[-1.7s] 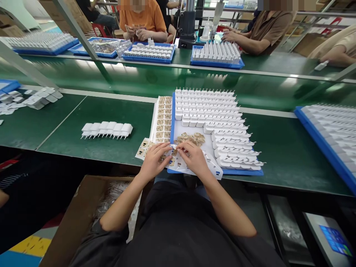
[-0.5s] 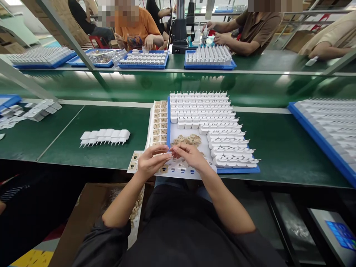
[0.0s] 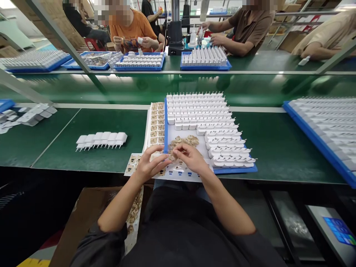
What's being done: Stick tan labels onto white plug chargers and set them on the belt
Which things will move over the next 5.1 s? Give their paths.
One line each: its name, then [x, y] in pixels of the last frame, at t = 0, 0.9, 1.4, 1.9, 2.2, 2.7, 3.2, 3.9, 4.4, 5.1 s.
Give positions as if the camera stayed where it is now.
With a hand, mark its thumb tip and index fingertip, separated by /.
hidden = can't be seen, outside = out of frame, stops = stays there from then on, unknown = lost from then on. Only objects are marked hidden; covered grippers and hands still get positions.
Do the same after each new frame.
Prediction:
white plug charger: [178, 125] [179, 134] [185, 154] [185, 162] [184, 162] [184, 162] [183, 163] [183, 163] [183, 163] [175, 159]
tan label: [172, 157] [188, 163] [186, 171] [189, 163] [188, 163] [186, 164] [184, 164] [184, 166] [184, 166] [191, 147]
left hand: [169, 161]/[168, 156] [177, 133]/[170, 129] [185, 162]/[182, 149] [185, 170]/[183, 155] [185, 171]/[184, 155] [184, 171]/[184, 156] [183, 171]/[181, 157] [185, 168]/[181, 165] [185, 170]/[179, 165] [178, 167]/[171, 156]
right hand: [174, 151]/[174, 153] [193, 159]/[191, 159] [193, 165]/[189, 165] [196, 158]/[193, 157] [195, 158]/[192, 158] [189, 159]/[190, 158] [191, 156]/[193, 151] [186, 161]/[187, 159] [189, 161]/[186, 159] [196, 148]/[192, 145]

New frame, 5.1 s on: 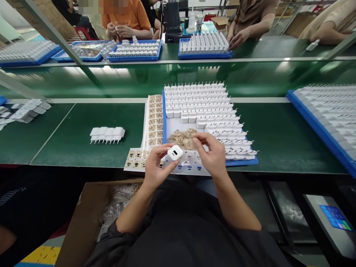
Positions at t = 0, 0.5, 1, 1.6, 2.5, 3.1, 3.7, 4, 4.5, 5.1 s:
white label backing strip: [168, 162] [159, 163] [171, 161] [170, 158] [173, 161] [169, 160] stops
white plug charger: [174, 154] [128, 132] [124, 132] stops
white plug charger: [185, 118] [185, 118] [185, 118] [185, 118] [184, 118] [184, 147] [184, 157] [185, 158] [185, 158] [182, 159]
tan label: hidden hidden hidden [159, 157] [172, 166] [185, 168] [189, 160] [189, 159] [187, 159] [183, 159]
left hand: [177, 161]/[170, 150] [132, 132]/[128, 130] [151, 150]/[152, 147] [156, 159]/[158, 148] [184, 121]/[186, 112] [179, 147]/[179, 142] [183, 165]/[180, 152] [185, 166]/[182, 152] [184, 166]/[182, 153] [183, 166]/[178, 154]
right hand: [195, 141]/[191, 138] [181, 149]/[176, 147] [162, 164]/[158, 161] [162, 160]/[159, 161] [176, 164]/[173, 166] [191, 162]/[190, 162] [195, 154]/[195, 155] [195, 153]/[194, 153] [192, 154]/[193, 153] [191, 152]/[192, 150]

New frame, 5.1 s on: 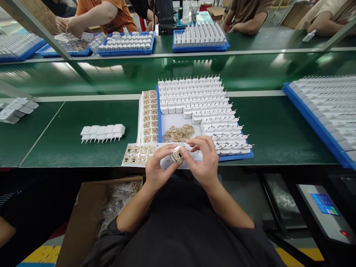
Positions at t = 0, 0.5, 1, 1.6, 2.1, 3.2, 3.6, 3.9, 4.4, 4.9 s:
white label backing strip: [164, 156] [164, 156] [164, 156] [164, 156] [162, 156] [170, 164] [173, 160] [173, 159] [175, 146] [175, 146]
white plug charger: [176, 155] [176, 155] [176, 155] [172, 153] [132, 132] [124, 131] stops
tan label: [177, 155] [178, 159] [179, 159] [177, 165] [176, 139] hidden hidden hidden hidden hidden
tan label: hidden hidden hidden hidden hidden hidden hidden [169, 164] [181, 189] [185, 184]
left hand: [178, 162]/[173, 151] [179, 160]/[174, 159] [179, 158]/[177, 160] [176, 160]/[167, 151] [137, 133]/[132, 129] [161, 167]/[163, 153] [171, 174]/[173, 154] [171, 172]/[172, 151] [194, 154]/[195, 139] [213, 151]/[210, 141]
right hand: [185, 148]/[187, 146] [182, 153]/[181, 150] [181, 153]/[182, 152] [182, 161]/[181, 162] [179, 144]/[174, 140] [180, 176]/[175, 170] [174, 165]/[171, 160] [171, 161]/[169, 163] [185, 185]/[185, 186] [188, 179]/[188, 181]

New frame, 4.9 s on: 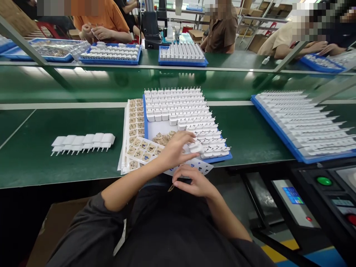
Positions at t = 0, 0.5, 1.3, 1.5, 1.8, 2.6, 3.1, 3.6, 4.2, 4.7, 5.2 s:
white label backing strip: [168, 159] [168, 159] [168, 159] [168, 159] [168, 159] [168, 159] [168, 159] [168, 159] [168, 159] [168, 159] [160, 154]
white plug charger: [195, 148] [166, 147] [169, 157] [169, 157] [169, 157] [168, 155] [167, 153] [168, 154] [168, 156] [157, 152] [114, 141]
tan label: [171, 188] [170, 162] [172, 157] [171, 156] [171, 157] [169, 155] [172, 155] [171, 159] [171, 158] [173, 150] hidden
left hand: [196, 154]/[193, 145] [159, 145]/[161, 143] [174, 163]/[169, 150] [174, 163]/[169, 150] [174, 163]/[169, 150] [173, 161]/[166, 151] [170, 159]/[168, 154] [174, 161]/[169, 157] [174, 163]/[166, 154] [159, 156]/[153, 146] [118, 137]/[114, 133]
right hand: [173, 183]/[174, 185] [175, 155]/[174, 156] [177, 152]/[176, 151] [177, 151]/[176, 151] [177, 152]/[176, 151] [176, 151]/[176, 149] [168, 158]/[170, 150] [173, 154]/[172, 152] [174, 154]/[171, 148] [179, 146]/[177, 145] [161, 163]/[157, 161]

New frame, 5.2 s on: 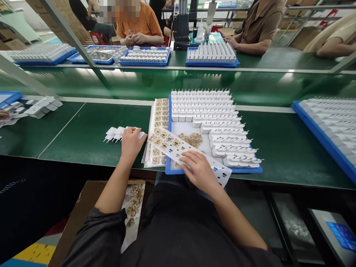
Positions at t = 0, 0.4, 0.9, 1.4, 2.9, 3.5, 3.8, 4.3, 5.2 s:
white label backing strip: [187, 156] [190, 169] [187, 171] [185, 168] [169, 171] [196, 156] [195, 157] [191, 154] [191, 154]
white plug charger: hidden hidden hidden hidden [222, 128] [153, 125] [166, 153] [181, 147] [193, 158]
tan label: hidden hidden hidden hidden hidden [200, 154] [198, 153] [206, 163] [196, 172]
left hand: [144, 133]/[141, 129] [164, 149]/[166, 143] [166, 155]/[168, 152] [165, 154]/[168, 151] [226, 132]/[214, 124] [154, 128]/[146, 118] [161, 152]/[160, 146] [179, 145]/[177, 143] [194, 163]/[191, 154]
right hand: [183, 164]/[179, 161] [185, 184]/[179, 182] [171, 158]/[168, 154] [170, 154]/[167, 155] [181, 181]/[179, 183] [206, 150]/[205, 151] [207, 152]/[205, 151] [212, 164]/[210, 162] [203, 170]/[201, 172]

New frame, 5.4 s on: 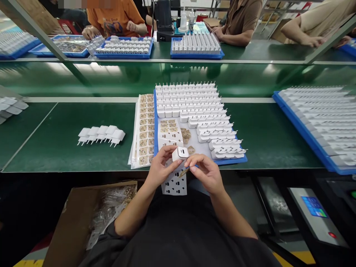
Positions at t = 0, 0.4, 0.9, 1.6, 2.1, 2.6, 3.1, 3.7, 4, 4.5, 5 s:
white plug charger: [180, 154] [183, 159] [184, 160] [182, 160] [179, 158] [179, 159] [179, 161] [172, 155] [137, 144] [119, 133] [112, 136]
tan label: [184, 172] [189, 160] [187, 160] [184, 161] [180, 159] [182, 163] [183, 164] [197, 160] [189, 144] hidden hidden
left hand: [181, 161]/[178, 148] [183, 169]/[182, 153] [183, 170]/[182, 154] [181, 169]/[181, 155] [179, 167]/[175, 155] [181, 166]/[178, 164] [182, 165]/[181, 167] [174, 164]/[168, 153] [143, 145]/[137, 137] [122, 135]/[117, 128] [167, 140]/[167, 129]
right hand: [192, 166]/[190, 167] [195, 155]/[195, 154] [192, 156]/[193, 155] [187, 157]/[190, 156] [188, 158]/[189, 151] [184, 159]/[185, 156] [185, 158]/[186, 157] [198, 154]/[196, 154] [194, 149]/[190, 143] [175, 160]/[170, 157] [171, 132]/[168, 129]

